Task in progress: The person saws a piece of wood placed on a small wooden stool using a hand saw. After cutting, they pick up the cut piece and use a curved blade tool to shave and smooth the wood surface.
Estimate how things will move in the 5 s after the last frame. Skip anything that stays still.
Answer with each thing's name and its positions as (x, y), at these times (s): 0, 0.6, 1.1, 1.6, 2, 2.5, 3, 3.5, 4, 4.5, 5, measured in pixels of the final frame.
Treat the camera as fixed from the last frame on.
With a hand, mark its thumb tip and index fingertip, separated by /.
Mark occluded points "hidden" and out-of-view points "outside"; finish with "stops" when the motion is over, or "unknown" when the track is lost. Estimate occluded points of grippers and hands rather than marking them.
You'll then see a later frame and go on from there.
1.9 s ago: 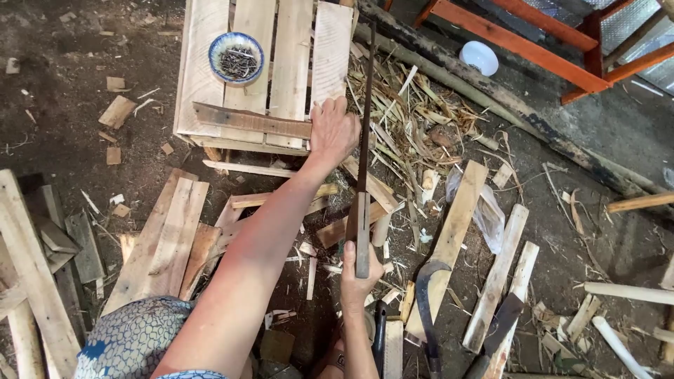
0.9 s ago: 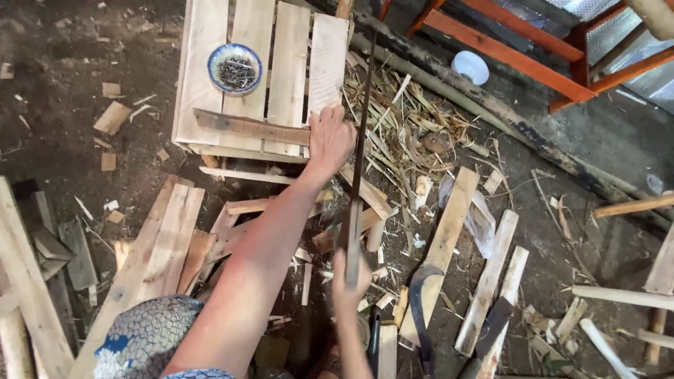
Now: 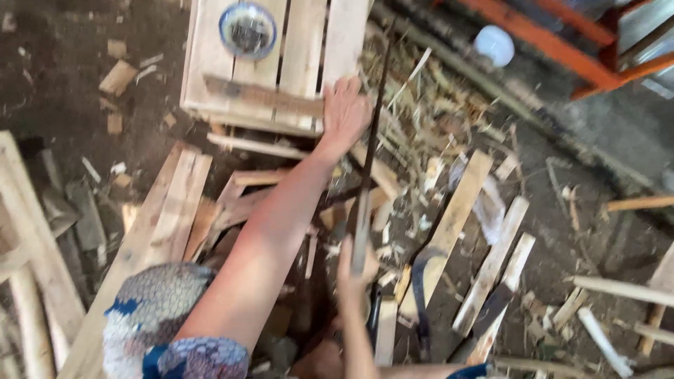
hand saw with wooden handle: (369, 168) (377, 134) (383, 121) (380, 116) (374, 143) (383, 130) (376, 147) (385, 124) (377, 130) (383, 137) (372, 141)
narrow brown wooden slat: (284, 101) (289, 100) (294, 98) (291, 93) (291, 103) (293, 107) (298, 107) (292, 103) (293, 112) (293, 102) (289, 111)
right hand: (348, 239)/(343, 253) (352, 199)/(362, 193) (359, 183)/(361, 186) (357, 178)/(363, 177) (350, 204)/(356, 196) (348, 190)/(348, 202) (353, 204)/(352, 210) (365, 191)/(372, 193) (357, 193)/(355, 206) (365, 191)/(361, 214) (348, 205)/(347, 224)

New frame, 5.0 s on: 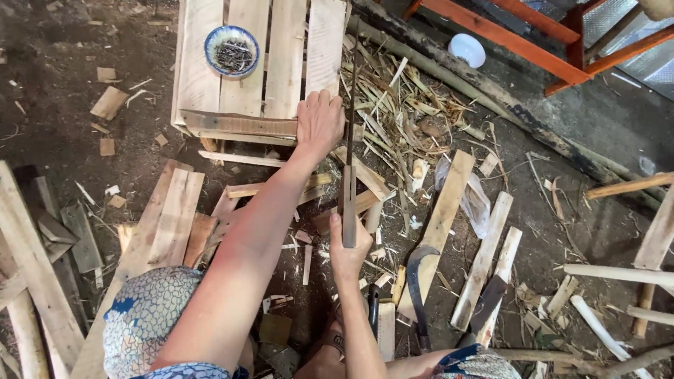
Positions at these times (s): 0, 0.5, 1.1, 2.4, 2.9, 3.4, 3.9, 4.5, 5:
hand saw with wooden handle: (350, 151) (348, 174) (350, 138) (342, 202) (342, 198) (347, 157) (343, 187) (344, 182) (347, 164)
right hand: (332, 214)/(332, 232) (331, 239)/(328, 244) (330, 196)/(332, 211) (323, 270)/(321, 279) (319, 258)/(320, 271) (325, 217)/(327, 228) (325, 250)/(322, 254) (326, 245)/(325, 254) (322, 219)/(325, 233)

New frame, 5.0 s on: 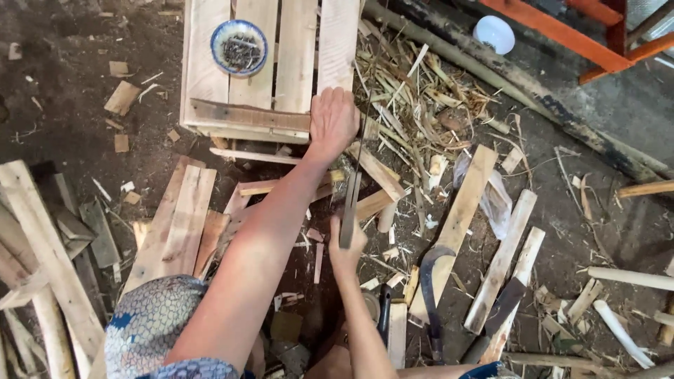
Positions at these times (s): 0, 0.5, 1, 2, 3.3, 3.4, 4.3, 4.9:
hand saw with wooden handle: (358, 158) (353, 197) (355, 196) (367, 150) (361, 172) (362, 193) (365, 153) (366, 154)
right hand: (331, 214)/(334, 229) (330, 263)/(329, 270) (335, 266)/(335, 268) (350, 215)/(355, 213) (346, 244)/(344, 257) (346, 272)/(344, 281) (346, 217)/(345, 236) (347, 225)/(346, 230)

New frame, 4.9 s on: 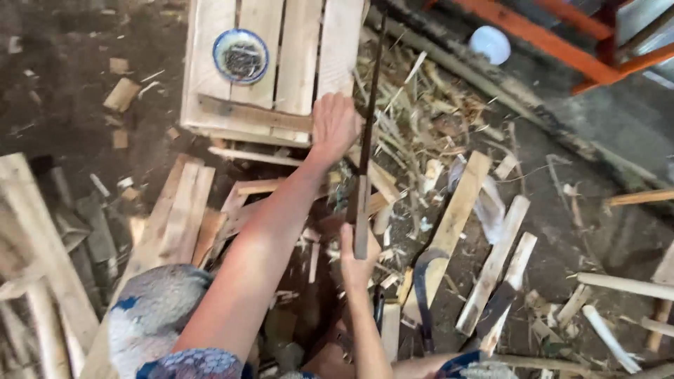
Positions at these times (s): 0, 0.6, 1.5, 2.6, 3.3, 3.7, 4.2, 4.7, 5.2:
hand saw with wooden handle: (364, 160) (354, 197) (387, 187) (379, 180) (373, 159) (369, 162) (366, 150) (367, 126) (371, 134)
narrow brown wooden slat: (282, 119) (279, 116) (306, 98) (306, 98) (309, 88) (286, 90) (291, 98) (288, 97) (294, 93)
left hand: (347, 115)/(348, 114) (337, 101)/(338, 106) (305, 162)/(305, 144) (333, 176)/(337, 170) (367, 85)/(364, 79) (354, 78)/(349, 80) (355, 90)/(351, 88) (354, 89)/(351, 87) (359, 95)/(354, 93)
right hand: (345, 228)/(344, 233) (335, 267)/(333, 276) (357, 247)/(359, 255) (356, 227)/(362, 233) (346, 228)/(354, 222) (369, 231)/(361, 232) (357, 210)/(350, 217) (358, 183)/(353, 198) (363, 192)/(353, 210)

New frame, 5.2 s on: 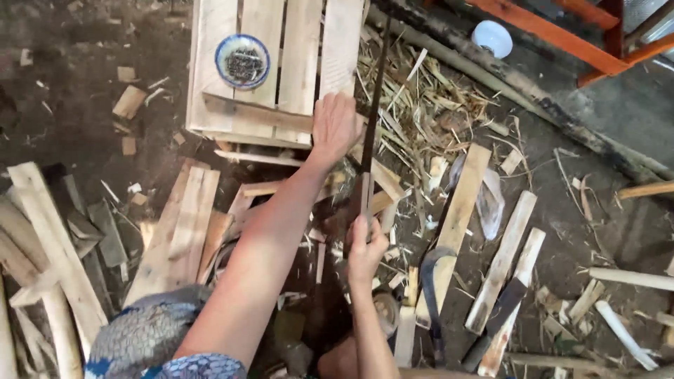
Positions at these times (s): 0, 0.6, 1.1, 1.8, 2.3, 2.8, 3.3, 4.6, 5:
hand saw with wooden handle: (366, 158) (369, 149) (363, 172) (359, 188) (363, 178) (369, 145) (367, 204) (374, 189) (373, 174)
right hand: (360, 217)/(350, 235) (365, 208)/(358, 224) (356, 237)/(349, 250) (352, 254)/(344, 259) (361, 241)/(354, 261) (363, 204)/(356, 215) (352, 303)/(361, 273) (372, 264)/(372, 267) (368, 247)/(369, 244)

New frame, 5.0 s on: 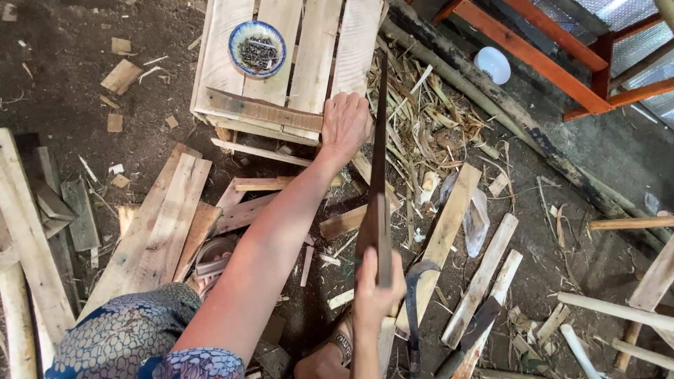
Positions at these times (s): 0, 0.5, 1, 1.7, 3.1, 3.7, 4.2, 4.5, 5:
hand saw with wooden handle: (378, 179) (377, 162) (367, 193) (374, 160) (377, 149) (374, 147) (369, 158) (357, 189) (362, 192)
right hand: (367, 252)/(368, 249) (364, 228)/(361, 225) (343, 269)/(345, 269) (355, 226)/(358, 219) (350, 206)/(353, 214) (354, 206)/(354, 218) (342, 215)/(344, 228) (330, 252)/(327, 260) (338, 257)/(334, 262)

